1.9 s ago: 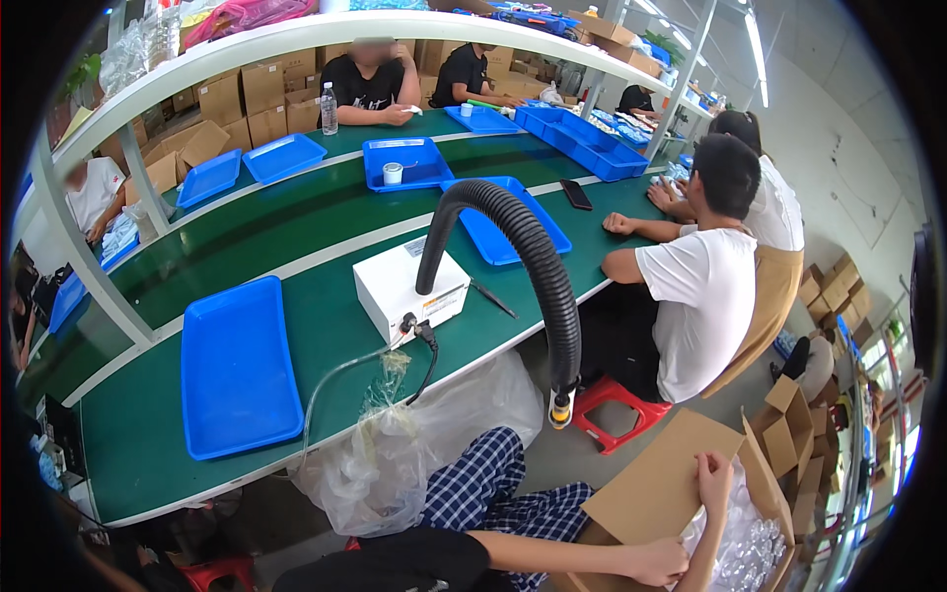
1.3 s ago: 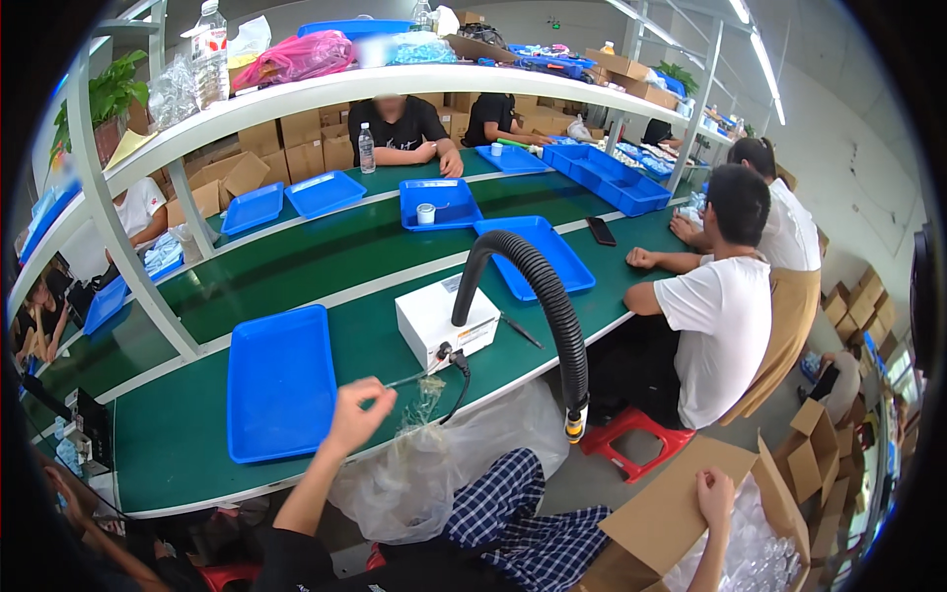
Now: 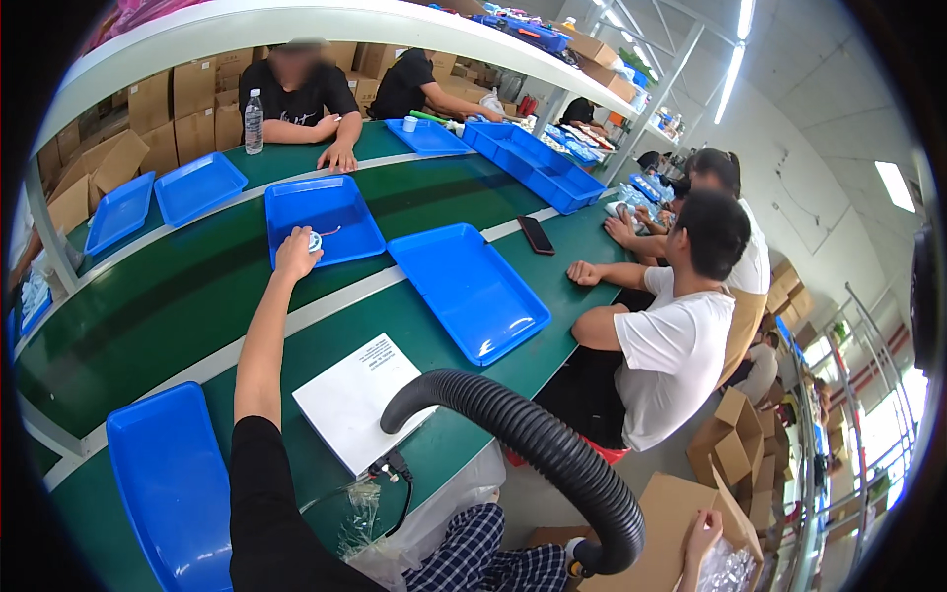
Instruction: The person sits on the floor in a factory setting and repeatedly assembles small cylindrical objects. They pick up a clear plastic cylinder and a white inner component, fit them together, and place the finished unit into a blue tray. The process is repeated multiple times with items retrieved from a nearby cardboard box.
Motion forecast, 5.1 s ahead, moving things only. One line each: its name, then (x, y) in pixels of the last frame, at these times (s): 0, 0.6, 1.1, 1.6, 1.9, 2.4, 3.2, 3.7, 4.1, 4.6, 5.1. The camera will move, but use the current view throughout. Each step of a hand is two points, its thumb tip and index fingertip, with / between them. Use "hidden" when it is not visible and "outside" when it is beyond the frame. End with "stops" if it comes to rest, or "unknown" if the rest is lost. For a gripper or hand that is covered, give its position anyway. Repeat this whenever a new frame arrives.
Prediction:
pale blue cylindrical component with wire: (314, 243) (273, 307) (291, 468) outside outside outside outside outside outside (574, 555) (552, 535)
left hand: (320, 254)/(309, 229) (277, 295)/(270, 277) (272, 433)/(276, 407) (474, 586)/(486, 573) outside outside (428, 579)/(458, 569) (440, 578)/(482, 588) outside (439, 591)/outside outside
right hand: (704, 511)/(701, 514) (704, 503)/(700, 505) (633, 550)/(633, 548) outside outside outside outside outside/(494, 590) outside/(518, 585) (531, 559)/(563, 539) (551, 528)/(539, 507)

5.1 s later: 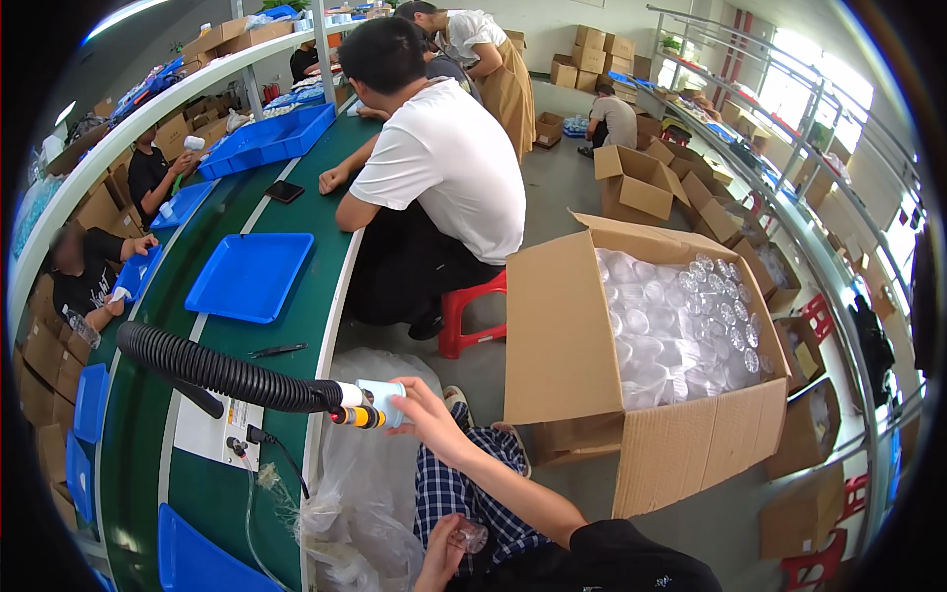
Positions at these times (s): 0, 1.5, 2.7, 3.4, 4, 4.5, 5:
pale blue cylindrical component with wire: (382, 403) (405, 398) (461, 506) (463, 506) (451, 499) (483, 510) (473, 512)
clear plastic cylinder shell: (469, 536) (422, 515) (436, 511) (461, 506) (450, 497) (482, 508) (472, 511)
left hand: (450, 517)/(461, 517) (399, 510)/(414, 498) (467, 528)/(440, 482) (496, 535)/(454, 481) (476, 525)/(423, 482) (482, 546)/(441, 488) (482, 546)/(444, 491)
right hand: (396, 395)/(385, 385) (422, 376)/(407, 379) (480, 530)/(471, 477) (489, 537)/(469, 466) (494, 518)/(474, 474) (515, 548)/(485, 467) (505, 538)/(480, 439)

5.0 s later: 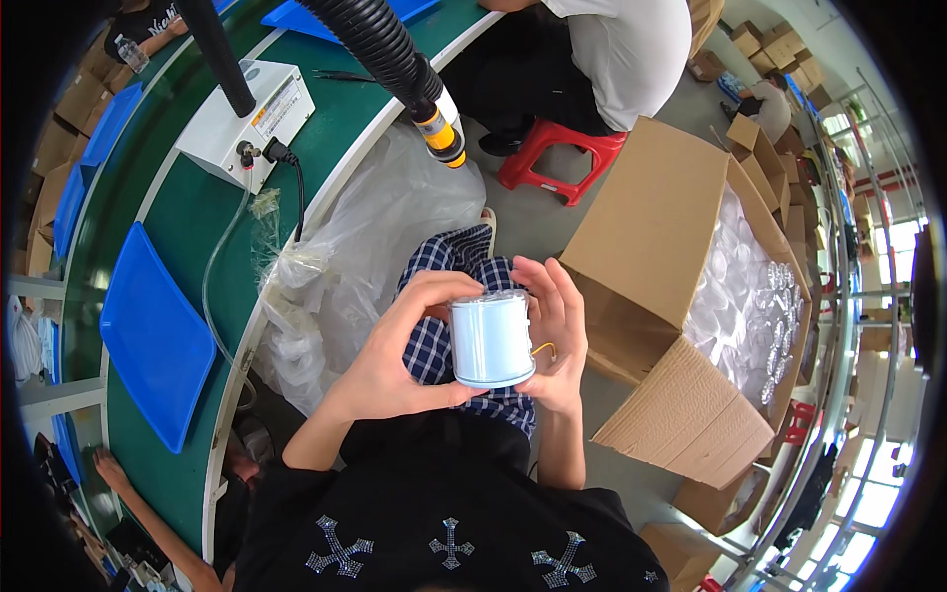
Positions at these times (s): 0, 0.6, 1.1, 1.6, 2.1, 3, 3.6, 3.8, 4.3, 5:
pale blue cylindrical component with wire: (491, 340) (491, 325) (494, 314) (493, 312) (501, 304) (513, 310) (503, 311) (501, 313) (476, 267) (454, 201)
clear plastic cylinder shell: (491, 337) (491, 323) (492, 311) (490, 310) (499, 300) (509, 309) (499, 312) (498, 314) (473, 268) (450, 202)
left hand: (476, 387)/(477, 294) (478, 373)/(474, 287) (481, 356)/(466, 278) (482, 358)/(460, 274) (485, 338)/(466, 276) (503, 366)/(467, 254) (500, 355)/(478, 281) (498, 355)/(474, 280) (482, 309)/(449, 239) (469, 226)/(438, 174)
right hand: (507, 392)/(542, 260) (541, 378)/(543, 266) (561, 298)/(531, 275) (590, 306)/(552, 323) (524, 316)/(515, 251) (561, 323)/(550, 271) (499, 324)/(523, 255) (551, 294)/(517, 259) (529, 244)/(492, 221) (493, 176)/(464, 167)

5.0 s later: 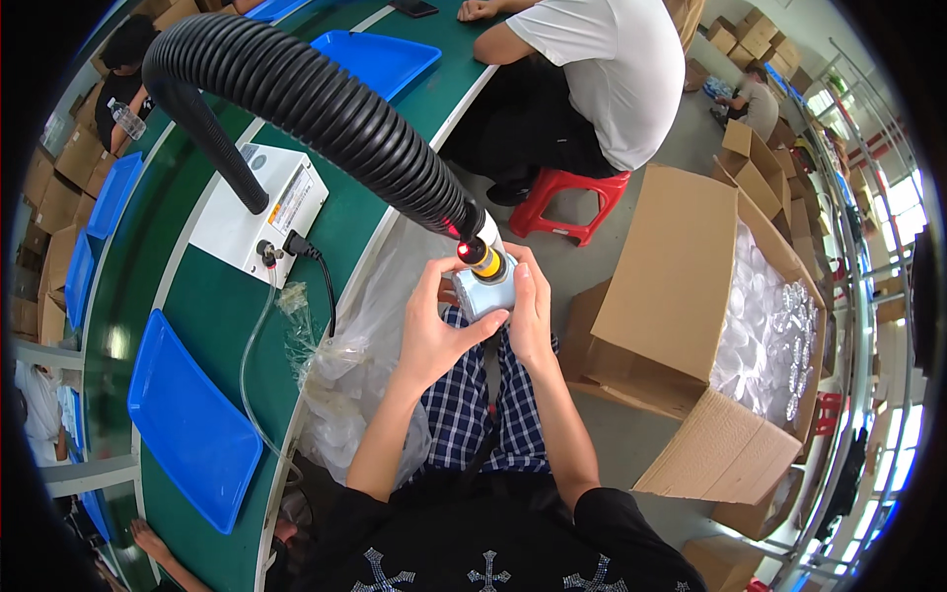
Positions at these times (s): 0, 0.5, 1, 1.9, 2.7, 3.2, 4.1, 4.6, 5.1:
pale blue cylindrical component with wire: (485, 290) (519, 346) (546, 329) (486, 290) (531, 369) (550, 393) (553, 385) (539, 413) (551, 407)
clear plastic cylinder shell: (482, 292) (515, 347) (488, 347) (452, 303) (469, 389) (486, 412) (505, 404) (535, 414) (548, 407)
left hand: (504, 315)/(467, 264) (525, 380)/(497, 319) (511, 381)/(484, 310) (481, 327)/(452, 270) (503, 421)/(475, 348) (513, 436)/(494, 373) (522, 429)/(511, 366) (545, 454)/(519, 366) (546, 445)/(530, 357)
right hand: (522, 262)/(490, 251) (558, 338)/(517, 303) (589, 308)/(539, 290) (501, 261)/(481, 254) (595, 352)/(519, 321) (555, 410)/(540, 351) (596, 372)/(547, 335) (599, 404)/(541, 352) (606, 395)/(552, 345)

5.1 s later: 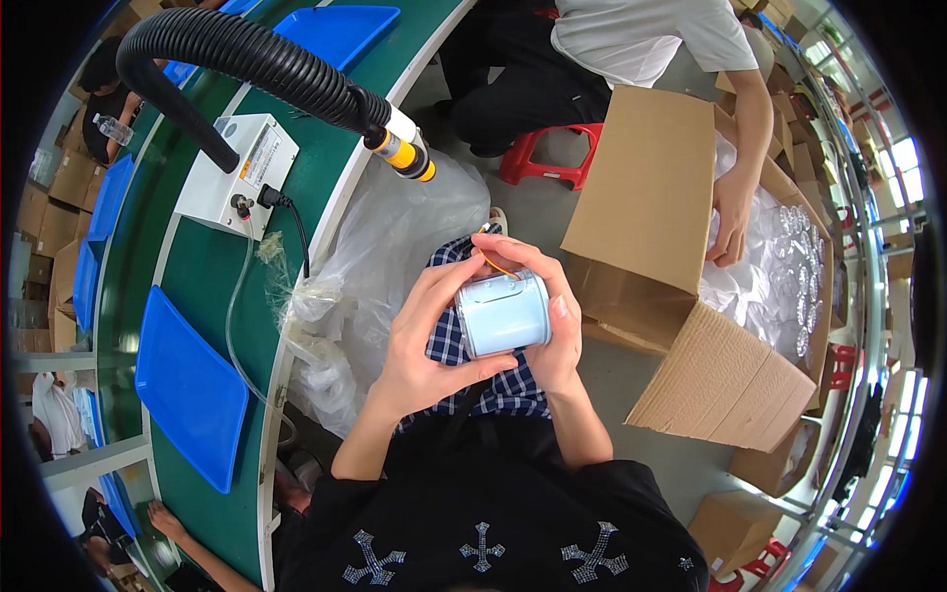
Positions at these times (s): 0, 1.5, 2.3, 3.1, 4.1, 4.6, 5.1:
pale blue cylindrical component with wire: (503, 314) (531, 329) (515, 301) (529, 315) (271, 296) (197, 394) (191, 400)
clear plastic cylinder shell: (500, 314) (529, 326) (513, 300) (527, 312) (272, 296) (200, 395) (193, 400)
left hand: (509, 362)/(476, 260) (523, 374)/(507, 286) (527, 339)/(487, 270) (541, 357)/(517, 283) (282, 306)/(235, 285) (179, 390)/(170, 396) (460, 320)/(454, 299)
right hand: (559, 294)/(497, 245) (611, 317)/(537, 274) (533, 262)/(501, 234) (489, 308)/(473, 277) (416, 306)/(404, 300) (490, 308)/(488, 307) (482, 301)/(482, 299)

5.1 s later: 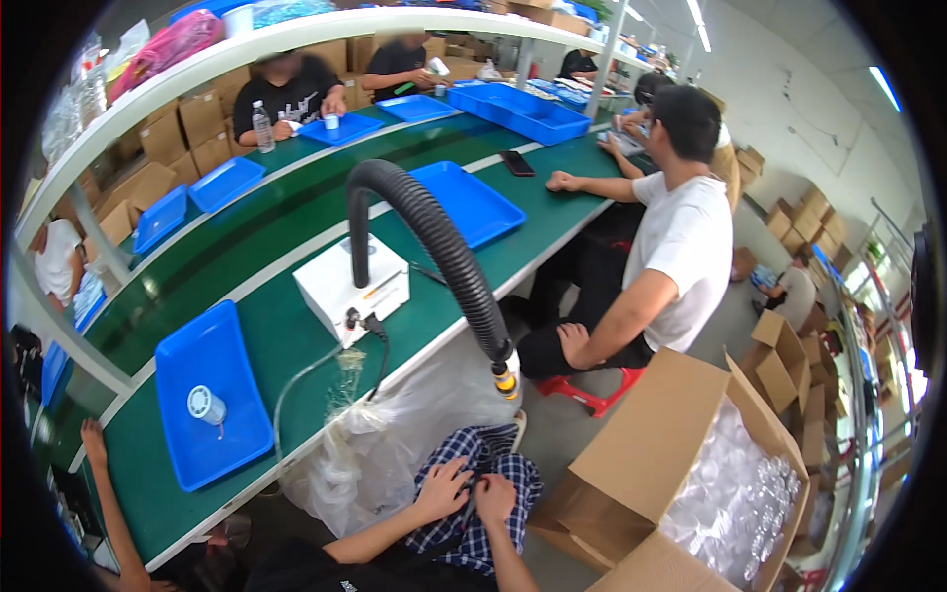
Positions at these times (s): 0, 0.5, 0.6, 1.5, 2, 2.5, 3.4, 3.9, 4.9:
left hand: (460, 488)/(464, 471) (473, 477)/(481, 457) (473, 477)/(481, 457) (473, 480)/(477, 472) (474, 483)/(480, 474) (468, 481)/(472, 471) (486, 526)/(482, 519) stops
right hand: (483, 482)/(483, 480) (469, 485)/(470, 484) (469, 485)/(470, 483) (477, 486)/(479, 483) (475, 504)/(477, 499) (483, 515)/(484, 512) (486, 502)/(482, 500) stops

